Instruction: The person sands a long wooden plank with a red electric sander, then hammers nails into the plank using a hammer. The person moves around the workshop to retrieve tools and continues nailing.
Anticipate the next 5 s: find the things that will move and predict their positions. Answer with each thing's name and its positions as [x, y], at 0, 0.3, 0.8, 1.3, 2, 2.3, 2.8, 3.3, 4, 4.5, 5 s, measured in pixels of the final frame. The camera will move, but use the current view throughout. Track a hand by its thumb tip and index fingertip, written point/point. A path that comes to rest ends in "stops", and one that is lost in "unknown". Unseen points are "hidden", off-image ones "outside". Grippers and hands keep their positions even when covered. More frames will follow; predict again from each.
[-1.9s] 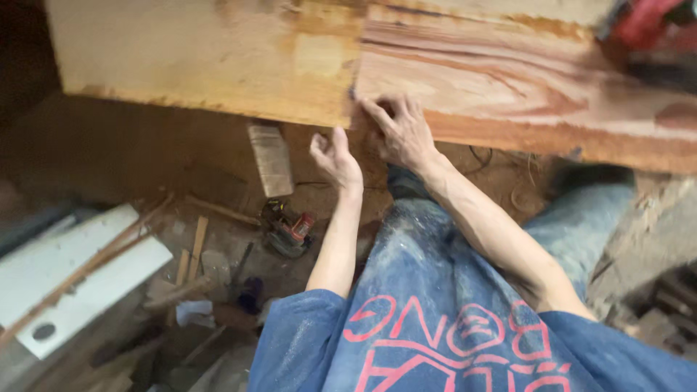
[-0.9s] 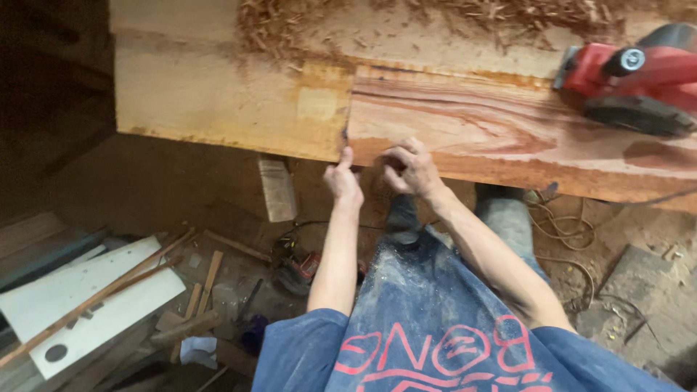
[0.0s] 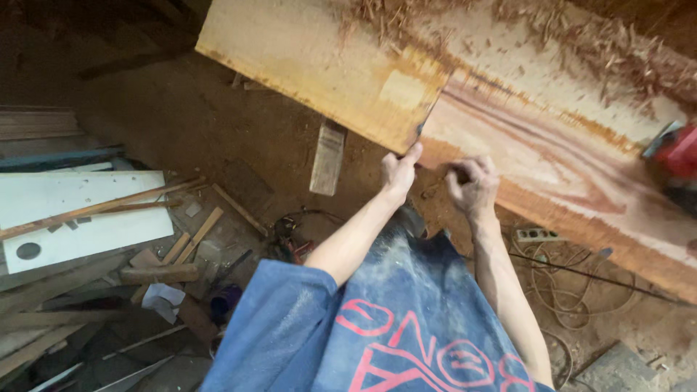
pink open tin can: [348, 276] [348, 276] [348, 276] [348, 276] [348, 276] [348, 276] [348, 276] [348, 276] [366, 281] [419, 303] [426, 100]
left hand: [418, 147]/[416, 159] [370, 151]/[367, 152] [275, 71]/[280, 76] [269, 74]/[277, 77] [326, 130]/[309, 138] [388, 230]/[373, 228] [350, 271]/[347, 265] [338, 260]/[340, 253] [356, 260]/[366, 243] [409, 284]/[435, 262] [412, 83]/[428, 70]
right hand: [453, 170]/[454, 164] [392, 188]/[396, 181] [311, 161]/[344, 158] [323, 164]/[354, 159] [381, 203]/[377, 204] [357, 253]/[354, 250] [299, 257]/[298, 254] [343, 259]/[341, 272] [352, 272]/[353, 274] [386, 319]/[408, 326] [386, 181]/[407, 178]

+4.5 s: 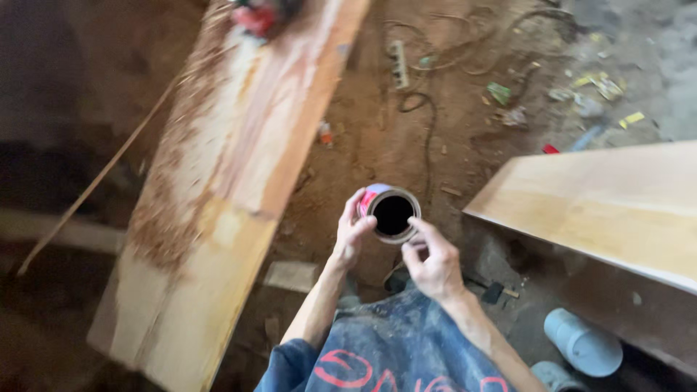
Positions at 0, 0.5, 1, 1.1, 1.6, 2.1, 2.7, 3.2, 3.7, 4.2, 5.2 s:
pink open tin can: [388, 210] [218, 215] [220, 219] [216, 218] [204, 202] stops
claw hammer: hidden hidden hidden hidden hidden [471, 391] [471, 391] [471, 391] [471, 391] outside [364, 284]
left hand: [373, 220]/[365, 190] [194, 232]/[195, 215] [202, 245]/[192, 224] [201, 243]/[191, 226] [313, 267]/[311, 265] [386, 338]/[378, 334] [411, 383]/[410, 375] [424, 385]/[420, 378] [395, 364]/[393, 355] [401, 369]/[396, 362] [330, 306]/[327, 300]
right hand: [407, 244]/[412, 220] [252, 257]/[251, 237] [181, 237]/[173, 229] [183, 239]/[178, 234] [321, 258]/[324, 250] [401, 348]/[403, 343] outside [450, 363]/[455, 376] [453, 375]/[461, 384] [456, 377]/[458, 379] [366, 312]/[373, 293]

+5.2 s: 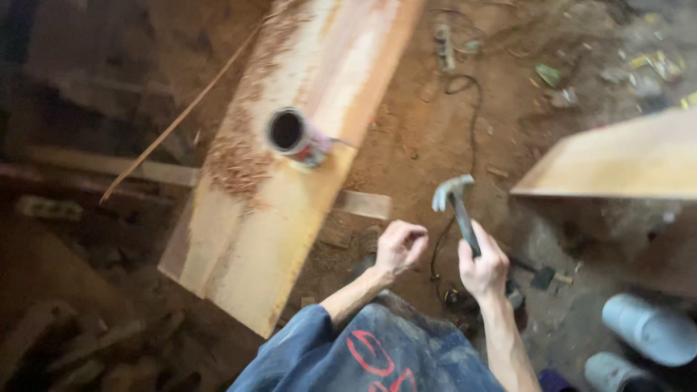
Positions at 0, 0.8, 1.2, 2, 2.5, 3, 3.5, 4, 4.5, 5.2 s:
pink open tin can: [297, 137] [295, 128] [296, 147] [279, 148] [272, 153] [263, 155] stops
claw hammer: [462, 215] [328, 111] [328, 111] [328, 111] [328, 111] [328, 111] [333, 112] [415, 103] [433, 170] [402, 180]
small metal nail: hidden hidden hidden [272, 141] [265, 143] [264, 164] [308, 157] hidden hidden [375, 140]
left hand: [425, 237]/[423, 231] [306, 141]/[290, 124] [317, 167]/[299, 139] [290, 155]/[235, 130] [279, 163]/[231, 142] [276, 178]/[269, 170] [312, 160]/[312, 163] [356, 137]/[353, 137] [374, 136]/[376, 137] [373, 136]/[375, 137]
right hand: [464, 241]/[473, 222] [308, 147]/[301, 138] [298, 164]/[279, 158] [279, 143]/[276, 141] [269, 153]/[269, 144] [270, 168]/[264, 160] [354, 141]/[360, 114] [415, 119]/[416, 110] [431, 169]/[427, 171] [406, 173]/[411, 164]

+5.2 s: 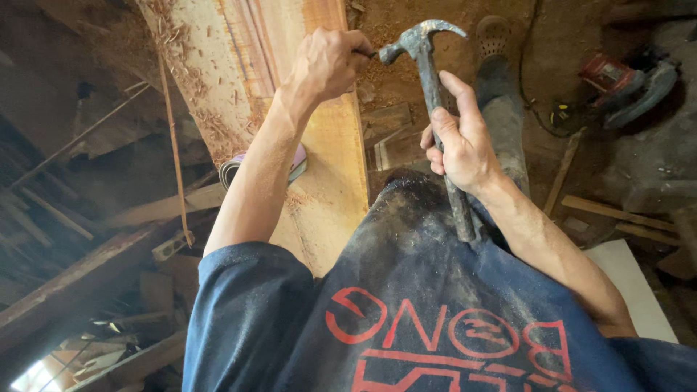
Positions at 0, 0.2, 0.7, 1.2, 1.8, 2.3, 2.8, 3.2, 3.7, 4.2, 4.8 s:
claw hammer: [437, 109] [435, 103] [439, 94] [432, 99] [444, 79] [435, 88] [435, 92] [438, 94] [441, 85] [462, 76] [437, 87]
left hand: [364, 55]/[368, 50] [362, 57]/[368, 52] [364, 56]/[371, 50] [359, 60]/[367, 52] [362, 58]/[371, 32] [365, 61]/[371, 33] [362, 56]/[370, 32] [362, 58]/[368, 36] [365, 61]/[369, 34] [361, 57]/[369, 33] [366, 56]/[370, 28]
right hand: [438, 110]/[440, 76] [434, 103]/[438, 70] [440, 90]/[442, 56] [430, 99]/[432, 65] [440, 81]/[440, 50] [446, 77]/[450, 48] [440, 89]/[438, 57] [437, 88]/[436, 57] [441, 83]/[439, 53] [454, 70]/[455, 37] [449, 75]/[449, 47]

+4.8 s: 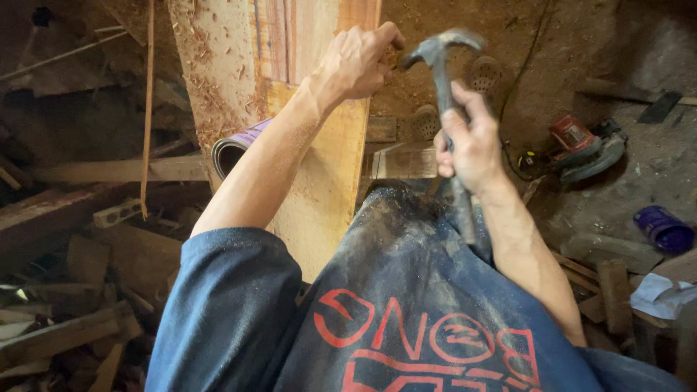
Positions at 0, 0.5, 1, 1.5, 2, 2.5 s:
claw hammer: [448, 114] [457, 115] [453, 115] [501, 83] [452, 120] [477, 117]
small metal nail: hidden hidden [393, 58] [389, 65] [385, 71] [381, 77]
left hand: [385, 69]/[395, 43] [383, 74]/[391, 45] [388, 75]/[388, 49] [386, 75]/[386, 43] [383, 74]/[386, 48] [371, 66]/[388, 11]
right hand: [464, 106]/[467, 80] [453, 113]/[456, 84] [455, 108]/[456, 79] [482, 91]/[483, 67] [451, 112]/[455, 80] [481, 106]/[482, 79]

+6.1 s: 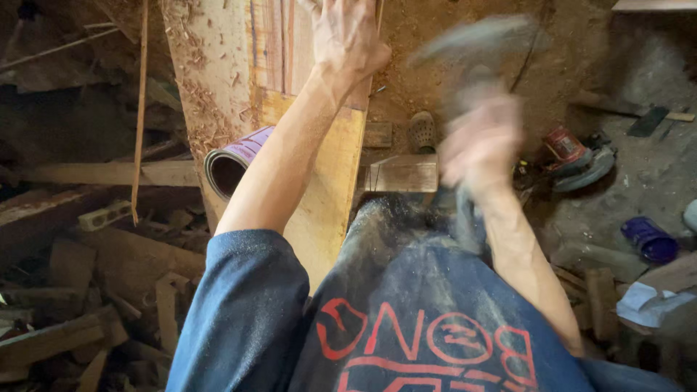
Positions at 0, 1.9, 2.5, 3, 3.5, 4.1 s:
claw hammer: [474, 114] [492, 104] [496, 72] [484, 70] [460, 125] [453, 130]
right hand: [485, 111]/[488, 93] [494, 111]/[503, 84] [488, 84]/[479, 37] [475, 75]/[470, 34] [466, 116]/[463, 92] [476, 127]/[481, 99]

